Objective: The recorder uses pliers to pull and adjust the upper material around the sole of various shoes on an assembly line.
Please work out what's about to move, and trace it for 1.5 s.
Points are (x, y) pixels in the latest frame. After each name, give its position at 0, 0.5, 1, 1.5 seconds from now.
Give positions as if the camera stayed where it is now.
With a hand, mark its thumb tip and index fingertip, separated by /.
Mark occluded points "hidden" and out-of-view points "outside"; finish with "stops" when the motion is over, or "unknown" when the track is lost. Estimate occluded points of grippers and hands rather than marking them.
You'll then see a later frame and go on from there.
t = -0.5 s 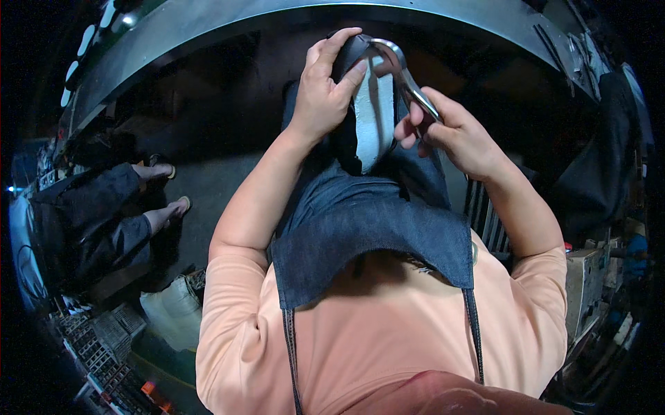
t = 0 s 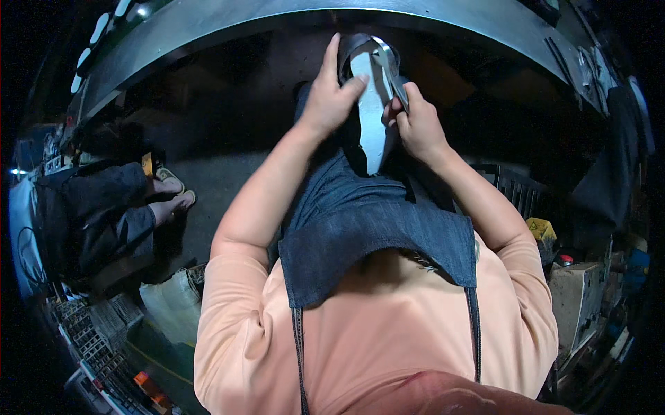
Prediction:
left hand: (363, 78)/(337, 41) (361, 88)/(341, 72) (366, 89)/(344, 75) (365, 76)/(344, 77)
right hand: (398, 109)/(397, 100) (417, 109)/(403, 101) (418, 90)/(411, 85) (416, 100)/(411, 94)

